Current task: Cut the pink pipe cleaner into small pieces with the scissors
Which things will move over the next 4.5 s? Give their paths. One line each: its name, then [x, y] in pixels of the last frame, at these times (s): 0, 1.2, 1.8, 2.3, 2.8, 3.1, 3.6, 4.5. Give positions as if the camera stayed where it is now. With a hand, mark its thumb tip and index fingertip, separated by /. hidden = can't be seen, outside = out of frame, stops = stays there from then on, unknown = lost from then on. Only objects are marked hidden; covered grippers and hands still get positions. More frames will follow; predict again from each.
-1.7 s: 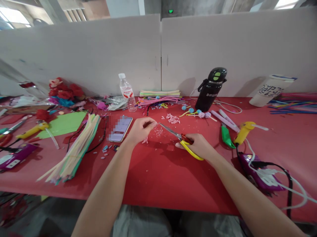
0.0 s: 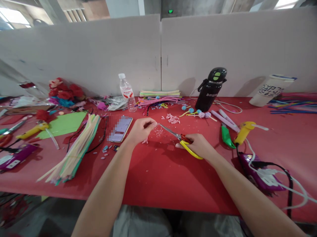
yellow and red handled scissors: [181, 138] [186, 132] [186, 131] [185, 132] [184, 134] stops
left hand: [157, 124]/[156, 128] [148, 122]/[148, 123] [164, 118]/[162, 117] [160, 118]/[160, 118] [161, 125]/[163, 124] [159, 123]/[160, 122] [160, 122]/[160, 124] [156, 121]/[156, 119]
right hand: [178, 146]/[191, 146] [182, 138]/[194, 140] [183, 136]/[193, 139] [182, 137]/[193, 140] [181, 140]/[193, 142] stops

